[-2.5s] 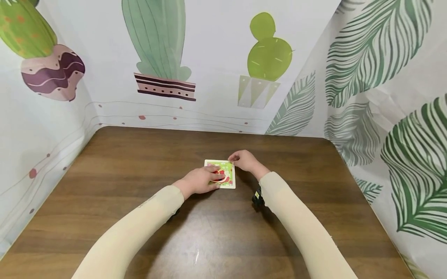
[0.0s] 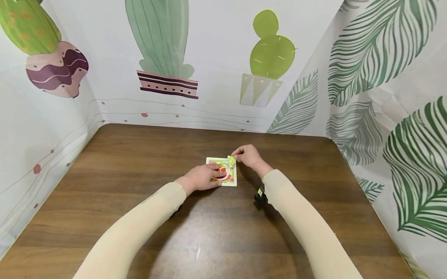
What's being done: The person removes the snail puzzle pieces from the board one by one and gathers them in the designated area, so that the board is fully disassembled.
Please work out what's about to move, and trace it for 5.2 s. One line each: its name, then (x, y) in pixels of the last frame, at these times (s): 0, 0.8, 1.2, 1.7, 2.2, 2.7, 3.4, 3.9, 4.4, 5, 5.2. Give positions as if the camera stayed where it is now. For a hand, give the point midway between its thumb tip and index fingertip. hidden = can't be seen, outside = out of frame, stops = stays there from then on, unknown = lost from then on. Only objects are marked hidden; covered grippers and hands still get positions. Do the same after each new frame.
green corner puzzle piece: (232, 160) (237, 158) (242, 160) (249, 161) (256, 161) (263, 161) (270, 163) (272, 164) stops
right hand: (234, 156) (240, 155) (245, 156) (252, 157) (259, 157) (265, 157) (272, 159) (275, 161) (278, 163) stops

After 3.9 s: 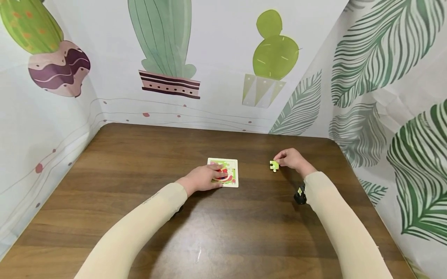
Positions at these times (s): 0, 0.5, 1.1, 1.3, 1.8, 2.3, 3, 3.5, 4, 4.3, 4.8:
right hand: (277, 162) (280, 164) (279, 165) (280, 165) (279, 164) (279, 163) (264, 158) (246, 157) (235, 159) (231, 160) (229, 160)

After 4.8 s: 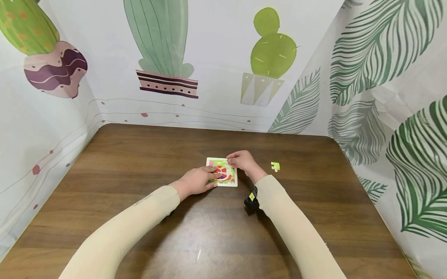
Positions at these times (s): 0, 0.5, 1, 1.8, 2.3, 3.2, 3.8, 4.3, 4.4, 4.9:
green edge puzzle piece: (221, 163) (221, 163) (222, 162) (222, 162) (222, 161) (227, 158) (237, 158) (246, 157) (247, 157) (254, 162)
right hand: (228, 160) (227, 161) (227, 161) (227, 162) (227, 160) (232, 156) (242, 156) (251, 155) (252, 156) (259, 160)

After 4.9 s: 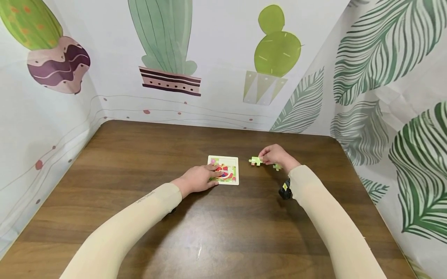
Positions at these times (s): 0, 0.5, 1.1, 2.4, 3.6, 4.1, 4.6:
right hand: (261, 159) (264, 160) (267, 161) (268, 161) (243, 154) (231, 155) (223, 157)

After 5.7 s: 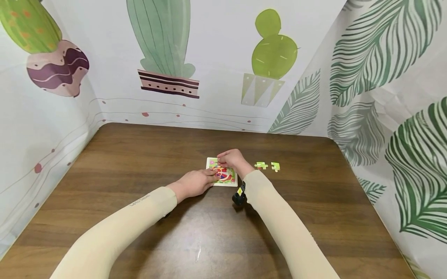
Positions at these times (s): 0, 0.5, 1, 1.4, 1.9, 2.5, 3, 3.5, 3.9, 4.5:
pink and green corner puzzle piece: (213, 164) (213, 163) (213, 163) (214, 162) (217, 159) (228, 156) (240, 159) (243, 162) stops
right hand: (217, 159) (217, 159) (218, 159) (218, 159) (221, 156) (232, 152) (244, 154) (247, 158) stops

